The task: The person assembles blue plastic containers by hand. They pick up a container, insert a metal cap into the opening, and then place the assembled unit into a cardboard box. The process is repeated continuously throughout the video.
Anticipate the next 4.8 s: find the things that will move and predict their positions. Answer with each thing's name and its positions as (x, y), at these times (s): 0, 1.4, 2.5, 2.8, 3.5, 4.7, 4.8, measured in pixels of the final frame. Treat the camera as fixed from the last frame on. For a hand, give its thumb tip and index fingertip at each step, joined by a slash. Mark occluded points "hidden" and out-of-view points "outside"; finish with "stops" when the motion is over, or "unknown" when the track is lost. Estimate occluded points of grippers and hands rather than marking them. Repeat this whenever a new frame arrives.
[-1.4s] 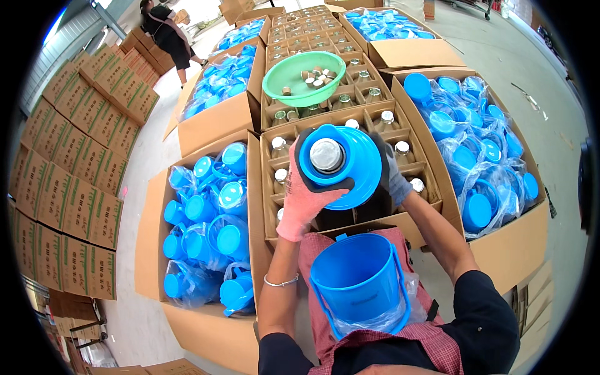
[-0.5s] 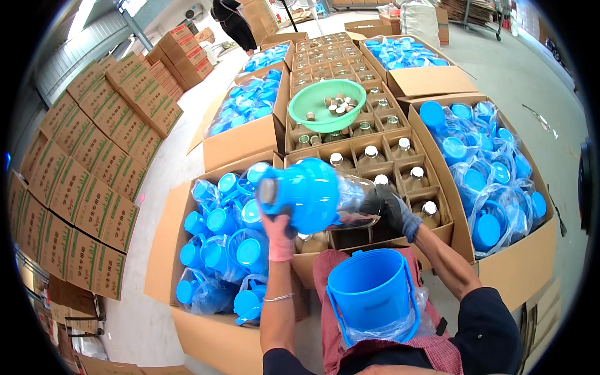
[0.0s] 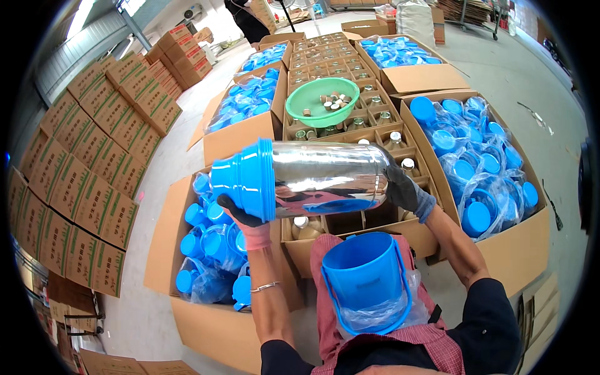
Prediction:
blue thermos shoulder top: (246, 180) (339, 210) (351, 231) (355, 230) (353, 239) (408, 243) (414, 243)
silver glass thermos liner: (321, 178) (349, 242) hidden hidden hidden hidden hidden
blue thermos body with handle: (367, 281) (364, 284) (365, 282) (367, 281) (366, 288) (391, 289) (403, 290)
clear plastic bag: (382, 313) (382, 313) (382, 313) (382, 313) (382, 313) (392, 331) (399, 329)
left hand: (218, 198)/(226, 173) (312, 193)/(324, 190) (327, 222)/(338, 214) (330, 222)/(342, 215) (333, 226)/(343, 218) (367, 290)/(370, 279) (386, 306)/(389, 290)
right hand: (386, 169)/(370, 156) (371, 224)/(368, 208) (232, 21)/(238, 14) (230, 21)/(230, 12) (342, 217)/(341, 208) (388, 223)/(391, 206) (393, 222)/(400, 200)

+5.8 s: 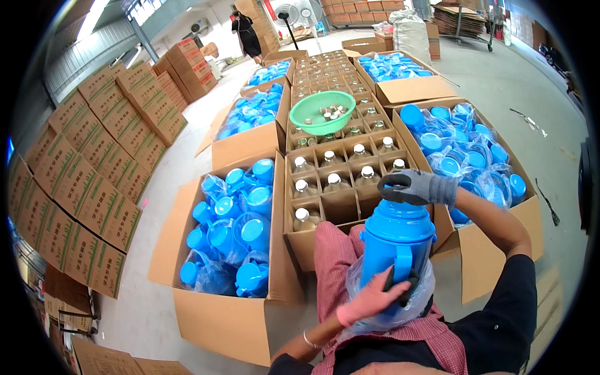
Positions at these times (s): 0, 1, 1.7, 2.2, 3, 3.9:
blue thermos shoulder top: (400, 219) (387, 229) (381, 236) (344, 230) hidden hidden
blue thermos body with handle: (394, 264) (385, 273) (381, 296) (373, 286) (354, 264) (350, 262)
clear plastic bag: (394, 305) (389, 308) (388, 321) (390, 309) (358, 250) (359, 246)
left hand: (395, 282)/(383, 271) (381, 300)/(377, 275) (390, 291)/(404, 271) (381, 274)/(392, 263) (304, 261)/(306, 253) (295, 273)/(299, 263)
right hand: (384, 205)/(379, 184) (373, 212)/(365, 195) (372, 231)/(352, 207) (361, 211)/(349, 186) (396, 244)/(389, 230) (396, 235)/(385, 227)

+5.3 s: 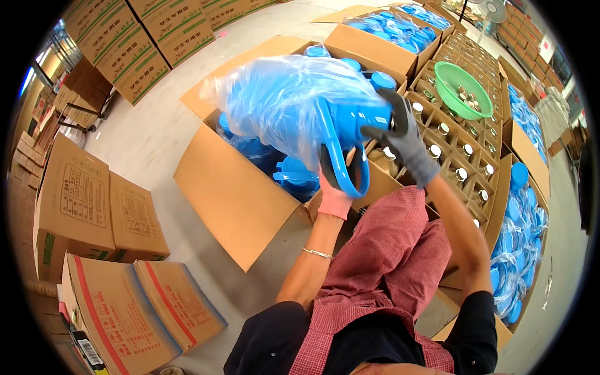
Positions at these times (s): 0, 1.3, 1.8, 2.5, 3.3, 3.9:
blue thermos shoulder top: (361, 120) (268, 149) stops
blue thermos body with handle: (281, 108) (282, 147) (282, 147) (282, 147) hidden hidden
blue thermos body with handle: hidden (248, 124) (250, 127) (245, 127) (509, 224) (437, 262)
blue thermos shoulder top: hidden (240, 119) (241, 122) (239, 116) (352, 165) (457, 224)
blue thermos cup lid: (231, 118) (231, 118) (231, 118) (230, 107) (335, 140) (446, 191)
clear plastic bag: hidden hidden (256, 123) (253, 133) (463, 242) (421, 285)
left hand: (337, 154)/(342, 140) (249, 106)/(249, 105) (255, 132)/(251, 139) (227, 119)/(233, 125) (532, 114)/(545, 104) (393, 288)/(397, 276)
right hand: (363, 133)/(381, 92) (338, 149)/(336, 134) (336, 150)/(334, 135) (264, 123)/(279, 100) (514, 116)/(507, 80) (484, 217)/(466, 195)

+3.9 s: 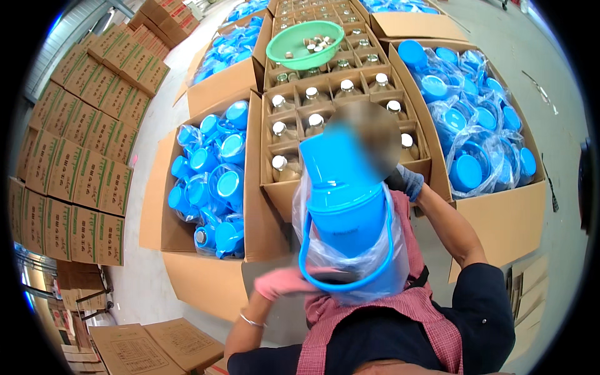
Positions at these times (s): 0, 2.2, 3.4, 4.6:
blue thermos shoulder top: (342, 187) (338, 188) (321, 191) (239, 176)
blue thermos cup lid: (330, 157) (202, 235) stops
left hand: (324, 285)/(333, 267) (302, 177)/(298, 157) (285, 180)/(286, 163) (248, 192)/(219, 169)
right hand: (371, 151)/(344, 146) (335, 162)/(330, 138) (338, 151)/(334, 142) (273, 146)/(266, 124)

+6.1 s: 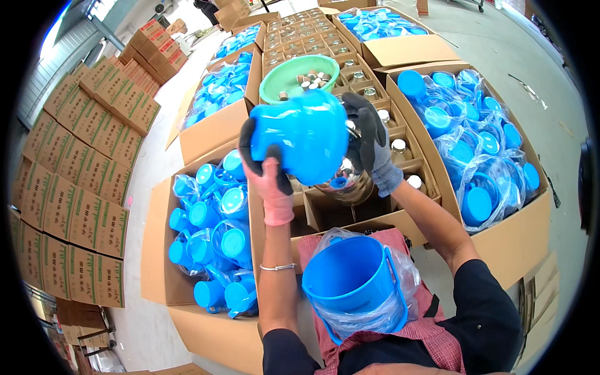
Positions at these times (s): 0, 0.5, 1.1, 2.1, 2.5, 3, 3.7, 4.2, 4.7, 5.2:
blue thermos body with handle: (354, 284) (354, 284) (354, 284) (354, 284) (361, 293) (362, 297) (390, 281) (390, 281) (392, 283) (383, 295)
blue thermos shoulder top: (300, 136) (329, 154) (318, 134) (340, 228) (344, 242) (342, 271) (405, 263) (416, 279) (406, 257) (395, 318)
silver glass thermos liner: (351, 173) (347, 183) (339, 181) (348, 263) (328, 207) (321, 237) hidden hidden hidden hidden
clear plastic bag: (366, 317) (366, 317) (366, 317) (366, 317) (368, 313) (366, 319) (389, 329) (387, 330) (389, 331) (378, 336)
left hand: (276, 152)/(250, 124) (339, 168)/(280, 127) (313, 135)/(279, 100) (305, 208)/(313, 196) (321, 234)/(324, 217) (316, 244)/(319, 225) (374, 318)/(374, 298) (348, 313)/(357, 295) (358, 323)/(362, 302) (299, 306)/(334, 300)
right hand: (352, 116)/(344, 101) (362, 141)/(354, 131) (361, 102)/(335, 103) (377, 221)/(363, 204) (344, 226)/(341, 199) (350, 265)/(340, 227) (394, 248)/(389, 209) (408, 266)/(388, 238) (401, 241)/(387, 203) (398, 314)/(355, 289)

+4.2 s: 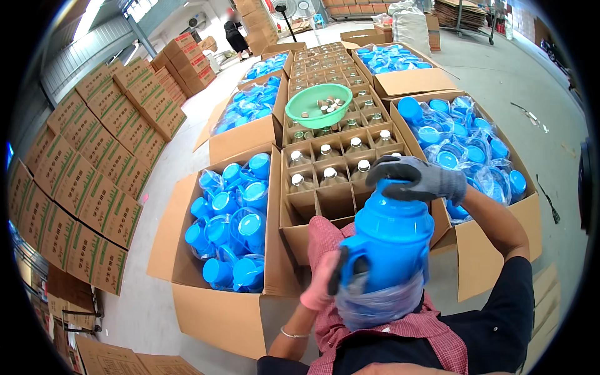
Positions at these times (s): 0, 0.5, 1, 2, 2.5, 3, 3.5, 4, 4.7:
blue thermos body with handle: (386, 267) (386, 271) (377, 279) (374, 282) (367, 263) (356, 252) (353, 258) (354, 250) (193, 265)
blue thermos shoulder top: (395, 214) (392, 217) (377, 229) (366, 232) hidden hidden hidden hidden (181, 251)
silver glass thermos liner: hidden hidden hidden (363, 208) hidden hidden hidden hidden (181, 243)
clear plastic bag: (381, 302) (382, 307) (370, 306) (379, 305) (377, 269) (352, 251) (349, 259) (362, 236) (185, 279)
left hand: (345, 263)/(354, 253) (353, 277)/(358, 264) (305, 255)/(334, 254) (386, 286)/(408, 270) (315, 236)/(311, 222) (308, 247)/(315, 244) (303, 252)/(306, 250) (305, 258)/(303, 254) (202, 253)/(204, 247)
right hand: (386, 199)/(373, 183) (387, 200)/(377, 177) (378, 222)/(348, 200) (354, 231)/(338, 206) (432, 194)/(429, 176) (382, 236)/(371, 225) (397, 243)/(378, 241) (395, 213)/(394, 193) (229, 277)/(207, 258)

